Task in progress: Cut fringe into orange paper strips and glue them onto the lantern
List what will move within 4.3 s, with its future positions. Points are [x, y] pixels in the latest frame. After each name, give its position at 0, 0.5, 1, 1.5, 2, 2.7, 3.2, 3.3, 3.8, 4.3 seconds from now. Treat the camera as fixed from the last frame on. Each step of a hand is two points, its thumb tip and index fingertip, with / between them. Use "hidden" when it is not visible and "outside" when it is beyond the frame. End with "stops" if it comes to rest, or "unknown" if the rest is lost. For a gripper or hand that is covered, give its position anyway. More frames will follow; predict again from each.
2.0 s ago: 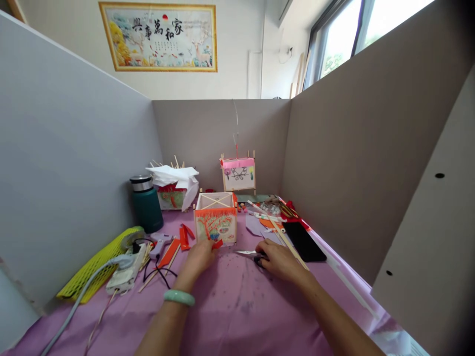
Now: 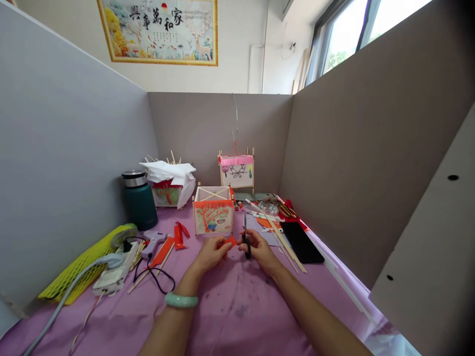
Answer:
orange paper strip: [230, 241] [233, 235] [217, 228] [193, 230] [198, 228] [195, 233] stops
black-handled scissors: [246, 238] [253, 232] [241, 233] [225, 251] [225, 246] [222, 250] stops
left hand: [234, 242]/[228, 251] [227, 237]/[226, 234] [234, 234]/[233, 237] [211, 226]/[208, 228] [217, 224]/[214, 229] [213, 226]/[211, 230] [213, 226]/[211, 233] [214, 226]/[212, 233] stops
right hand: [240, 245]/[241, 233] [245, 236]/[249, 228] [234, 236]/[238, 228] [220, 258]/[221, 249] [217, 250]/[219, 245] [217, 256]/[218, 250] [216, 258]/[217, 251] [216, 259]/[218, 250] [218, 256]/[218, 249] [219, 255]/[219, 248]

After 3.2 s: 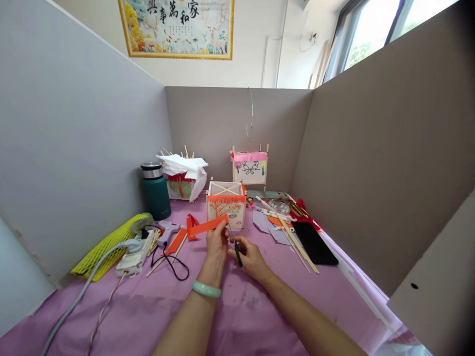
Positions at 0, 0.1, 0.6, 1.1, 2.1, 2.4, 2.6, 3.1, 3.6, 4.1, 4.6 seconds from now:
orange paper strip: [209, 225] [210, 226] [211, 226] [211, 227] [212, 227] [212, 226] [212, 226] [213, 227] [213, 226] [217, 225] [218, 225]

